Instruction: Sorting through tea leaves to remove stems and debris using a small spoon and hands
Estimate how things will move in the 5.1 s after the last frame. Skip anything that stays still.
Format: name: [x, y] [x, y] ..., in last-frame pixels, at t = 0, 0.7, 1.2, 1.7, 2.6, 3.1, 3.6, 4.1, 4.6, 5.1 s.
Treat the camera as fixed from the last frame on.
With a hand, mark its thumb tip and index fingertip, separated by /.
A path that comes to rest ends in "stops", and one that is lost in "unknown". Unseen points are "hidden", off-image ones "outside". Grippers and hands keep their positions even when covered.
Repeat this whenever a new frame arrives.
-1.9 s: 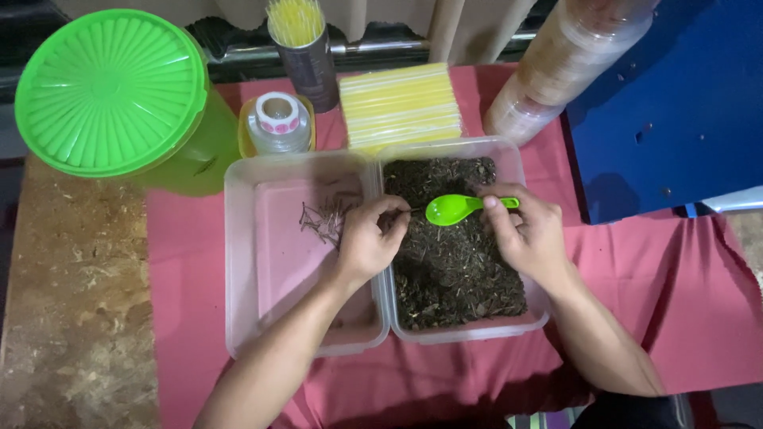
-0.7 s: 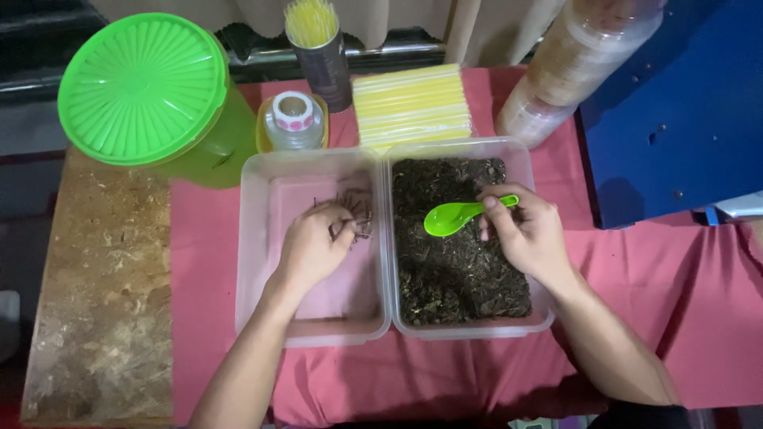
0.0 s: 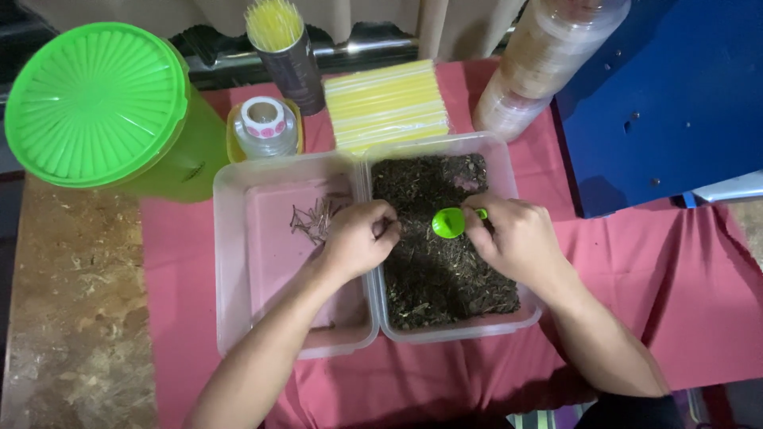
small green plastic spoon: [457, 220] [453, 221] [460, 203] [454, 210] [352, 214] [401, 201] [470, 187] [460, 213] [475, 191] [453, 178]
left hand: [398, 224]/[394, 221] [394, 225]/[390, 224] [396, 218]/[396, 218] [395, 216]/[395, 216] [334, 244]/[338, 236] [369, 234]/[374, 228] [388, 213]/[390, 209] stops
right hand: [462, 213]/[463, 209] [471, 206]/[464, 208] [487, 184]/[475, 190] [478, 192]/[466, 199] [372, 215]/[354, 198] [423, 206]/[410, 192] [484, 180]/[477, 179] [472, 192]/[463, 196] [468, 194]/[477, 202] [460, 185]/[453, 177]

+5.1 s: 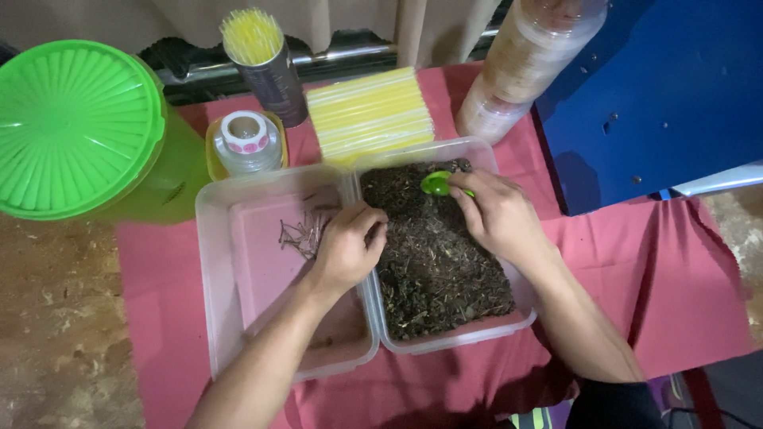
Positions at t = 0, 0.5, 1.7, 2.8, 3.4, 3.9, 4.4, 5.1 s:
small green plastic spoon: [445, 185] [438, 201] [447, 209] [447, 209] [439, 217] [439, 217] [442, 210] [446, 208]
left hand: [384, 224]/[385, 220] [382, 222]/[385, 220] [382, 222]/[386, 219] [383, 223]/[384, 220] [400, 229]/[405, 224] [402, 232]/[402, 229] [404, 238]/[404, 231] [398, 228]/[401, 226]
right hand: [452, 191]/[445, 183] [446, 191]/[439, 189] [465, 179]/[456, 191] [469, 181]/[459, 192] [453, 193]/[445, 199] [454, 192]/[445, 200] [464, 182]/[454, 193] [468, 185]/[456, 196]

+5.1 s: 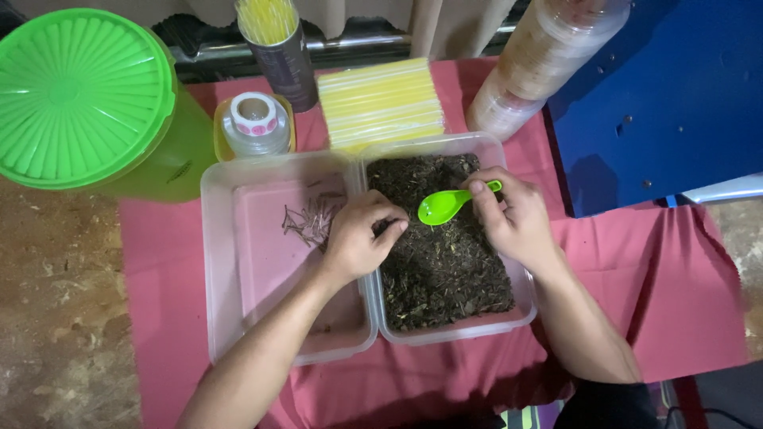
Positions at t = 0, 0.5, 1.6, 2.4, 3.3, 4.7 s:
small green plastic spoon: [454, 201] [445, 214] [479, 216] [466, 206] [457, 202] [452, 199]
left hand: [404, 220]/[407, 218] [347, 204]/[348, 211] [401, 227]/[401, 223] [403, 227]/[405, 225] [402, 232]/[402, 231] [399, 226]/[403, 222]
right hand: [478, 180]/[465, 190] [459, 201]/[450, 200] [486, 189]/[492, 197] [472, 192]/[473, 194] [461, 190]/[460, 195] [472, 193]/[460, 192]

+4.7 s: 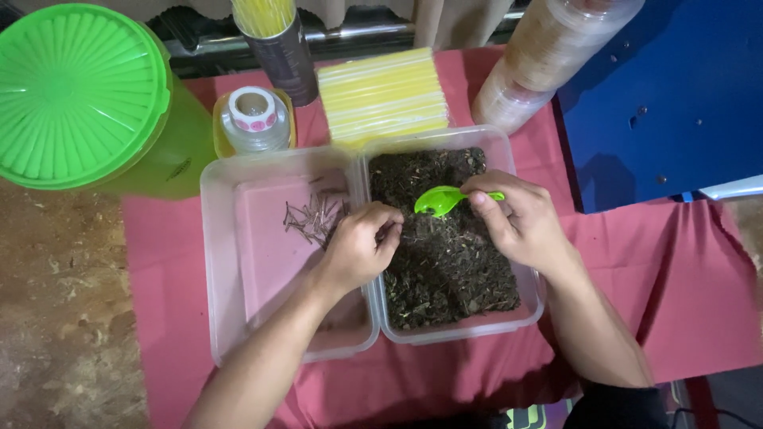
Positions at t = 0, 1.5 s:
small green plastic spoon: [453, 198] [449, 221]
right hand: [474, 191]/[462, 190] [455, 217]/[454, 224]

